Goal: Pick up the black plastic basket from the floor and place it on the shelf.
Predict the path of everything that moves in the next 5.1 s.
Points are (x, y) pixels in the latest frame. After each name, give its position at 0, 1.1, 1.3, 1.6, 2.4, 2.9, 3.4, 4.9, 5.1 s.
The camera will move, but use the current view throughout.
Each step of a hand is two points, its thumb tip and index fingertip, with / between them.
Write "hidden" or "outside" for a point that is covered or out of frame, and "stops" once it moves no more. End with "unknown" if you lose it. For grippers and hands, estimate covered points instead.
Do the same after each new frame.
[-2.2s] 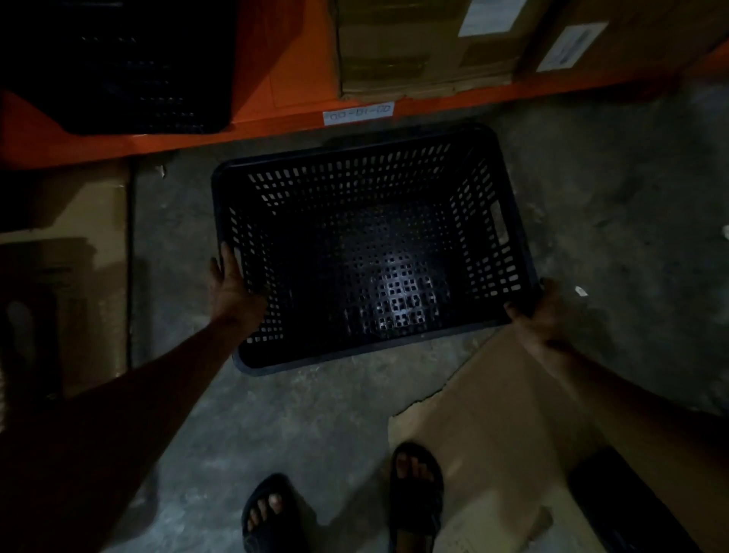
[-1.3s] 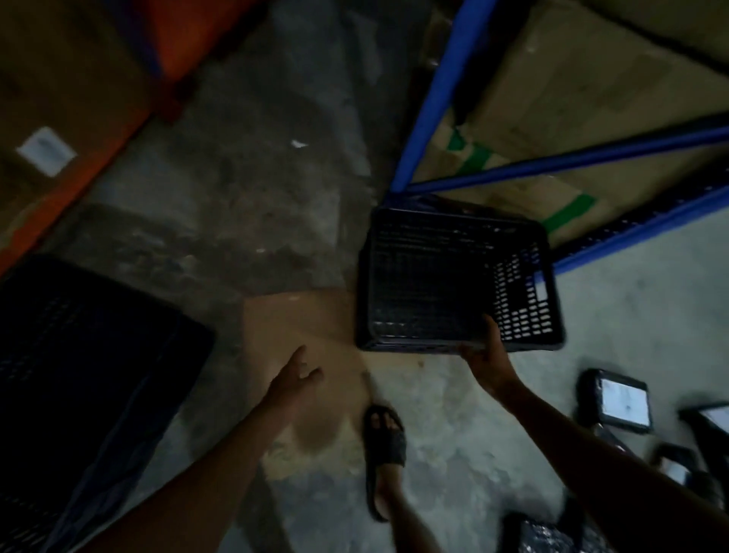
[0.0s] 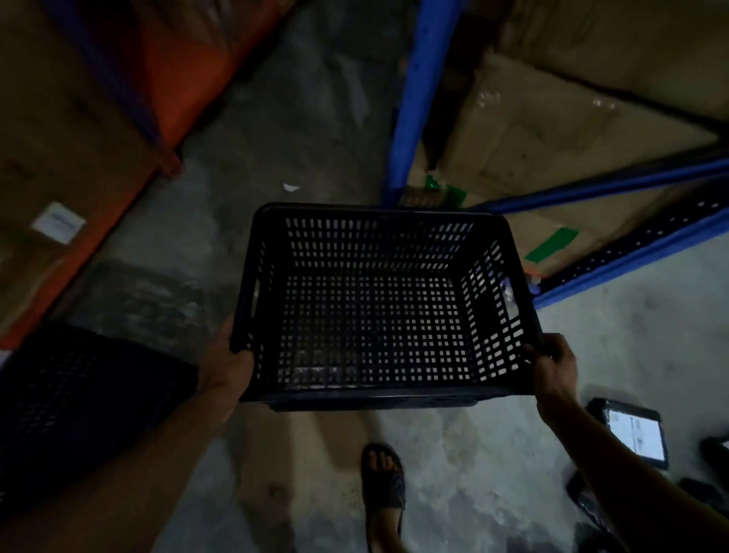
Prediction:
black plastic basket: (382, 308) outside outside outside outside outside outside outside outside
right hand: (525, 347)/(527, 344) (80, 362)/(60, 368) (71, 349)/(48, 351) (53, 356)/(36, 356) (50, 360)/(65, 348) (55, 367)/(62, 358) (49, 359)/(57, 345) (68, 363)/(82, 331) (82, 355)/(98, 323)

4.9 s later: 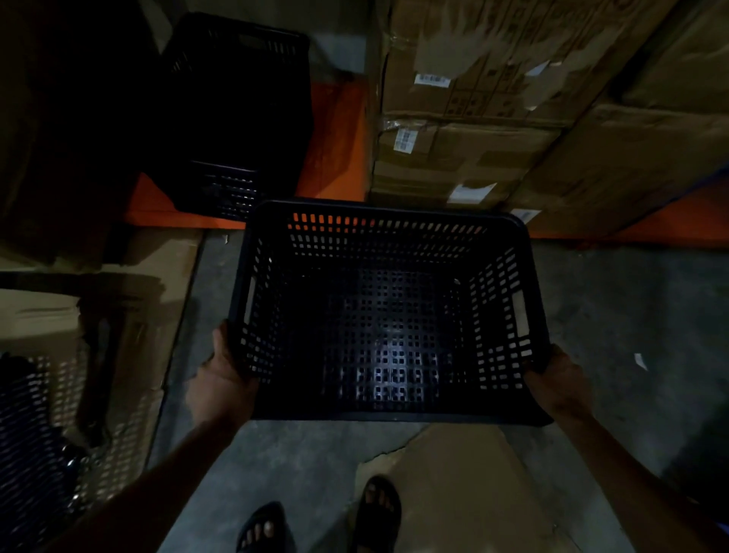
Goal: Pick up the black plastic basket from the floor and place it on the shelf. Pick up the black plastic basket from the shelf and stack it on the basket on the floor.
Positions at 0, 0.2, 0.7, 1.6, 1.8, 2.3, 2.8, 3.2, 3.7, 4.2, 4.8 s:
black plastic basket: (387, 314) (400, 315) (399, 316) (415, 350) stops
black plastic basket: (231, 114) (231, 114) (231, 114) (231, 114) (231, 114) (215, 111) (205, 117) (155, 76) outside hidden hidden
left hand: (260, 362)/(230, 325) (263, 362)/(240, 321) (261, 367)/(239, 322) (207, 248)/(205, 263) (180, 197)/(192, 213) (190, 140)/(208, 158) (184, 168)/(187, 160) (120, 125)/(130, 126) outside unknown
right hand: (519, 367)/(537, 354) (528, 372)/(549, 362) (519, 365)/(552, 353) (349, 221)/(353, 202) (290, 156)/(297, 161) (260, 117)/(284, 126) (255, 152)/(264, 161) (238, 114)/(252, 101) outside unknown

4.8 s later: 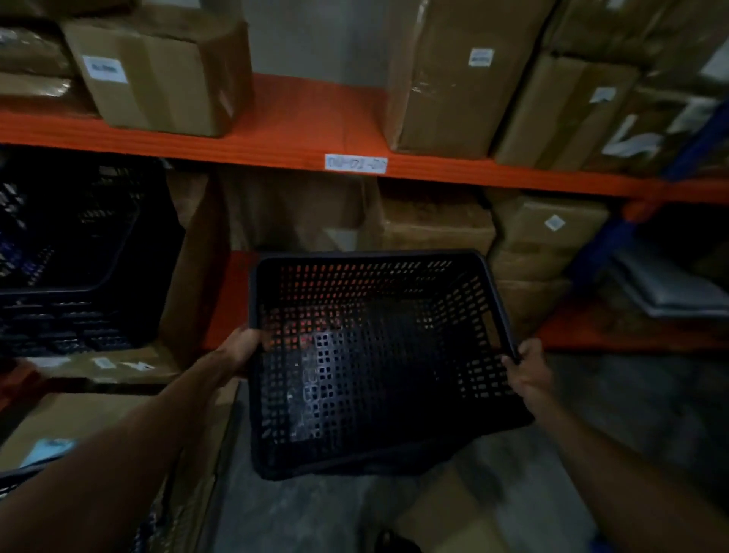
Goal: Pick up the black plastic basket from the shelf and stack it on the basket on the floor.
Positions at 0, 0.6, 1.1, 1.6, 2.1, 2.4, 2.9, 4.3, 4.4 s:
black plastic basket: (382, 359) (408, 354) (409, 352) (404, 351) (404, 358) (405, 356) (401, 379) stops
black plastic basket: (74, 251) (74, 251) (74, 251) (74, 251) (74, 251) (74, 251) (74, 251) (64, 233) (67, 236)
left hand: (261, 345)/(265, 346) (335, 320)/(329, 317) (327, 346)/(313, 322) (329, 332)/(315, 309) (328, 340)/(313, 317) (329, 338)/(316, 317) (315, 329)/(290, 317) (40, 275)/(44, 302) (45, 285)/(48, 305)
right hand: (501, 358)/(515, 351) (517, 366)/(520, 367) (508, 349)/(507, 346) (508, 353)/(506, 348) (503, 359)/(512, 353) (503, 359)/(514, 351) (432, 331)/(437, 300) (125, 207)/(159, 200) (142, 213)/(168, 204)

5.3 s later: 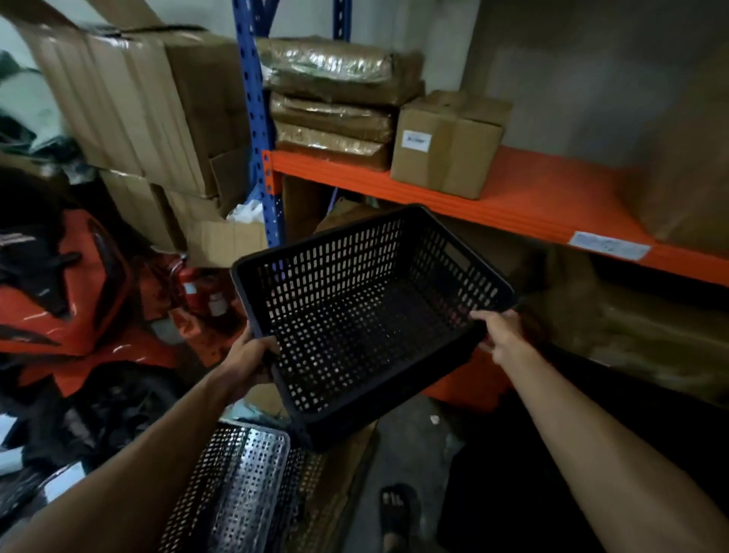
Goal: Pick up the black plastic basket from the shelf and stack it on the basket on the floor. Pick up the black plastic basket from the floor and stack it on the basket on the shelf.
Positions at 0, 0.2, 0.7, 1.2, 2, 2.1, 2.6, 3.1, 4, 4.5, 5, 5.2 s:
black plastic basket: (370, 319) (408, 312) (582, 339) outside outside outside outside outside outside stops
left hand: (278, 356)/(282, 320) (297, 339)/(301, 293) (442, 303)/(451, 281) (599, 341)/(611, 312) (612, 326)/(597, 320) (615, 329)/(596, 318) (629, 330)/(609, 323) (628, 335)/(609, 318) (657, 331)/(620, 300) (407, 395)/(400, 394) (218, 540)/(224, 546) outside
right hand: (469, 313)/(484, 311) (537, 321)/(552, 318) outside outside outside outside outside outside outside (494, 369)/(479, 344) (278, 454)/(281, 432) (252, 471)/(256, 450)

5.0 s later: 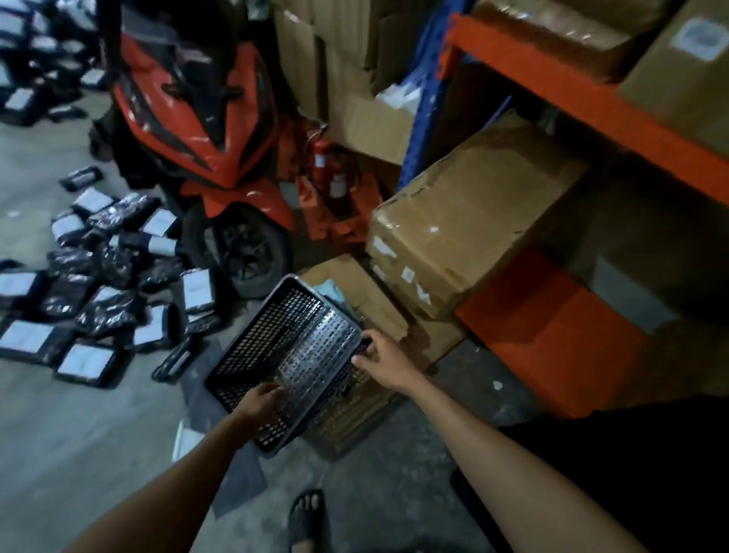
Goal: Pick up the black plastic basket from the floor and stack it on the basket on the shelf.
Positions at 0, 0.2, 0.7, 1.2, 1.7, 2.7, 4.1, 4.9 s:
black plastic basket: (287, 363) (287, 363) (282, 360) (290, 359) (313, 310) outside outside outside
left hand: (282, 395)/(285, 402) (249, 407)/(251, 411) (258, 422)/(246, 425) (237, 423)/(231, 433) (185, 353)/(175, 361) outside unknown
right hand: (351, 356)/(358, 337) (322, 355)/(330, 339) (325, 339)/(329, 309) (345, 318)/(347, 312) (406, 296)/(413, 287) unknown

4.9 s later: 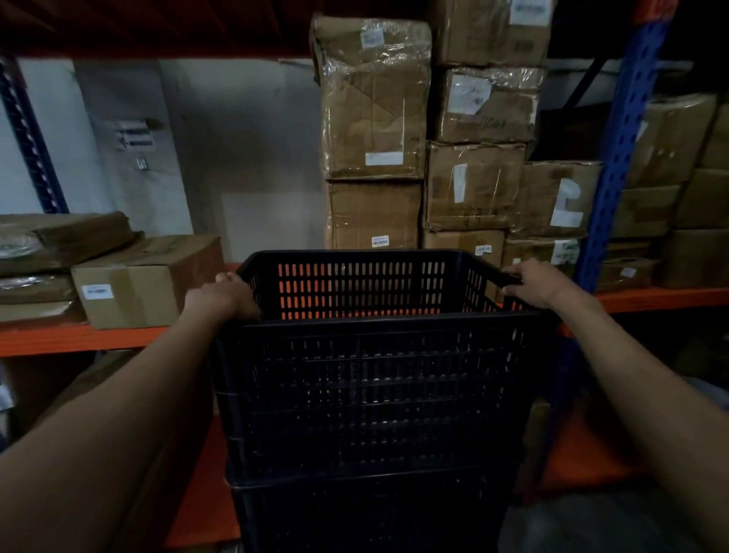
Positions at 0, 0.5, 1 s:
left hand: (262, 305)/(226, 279) (260, 301)/(242, 282) (241, 289)/(243, 276)
right hand: (501, 292)/(500, 282) (466, 295)/(482, 275) (502, 259)/(501, 272)

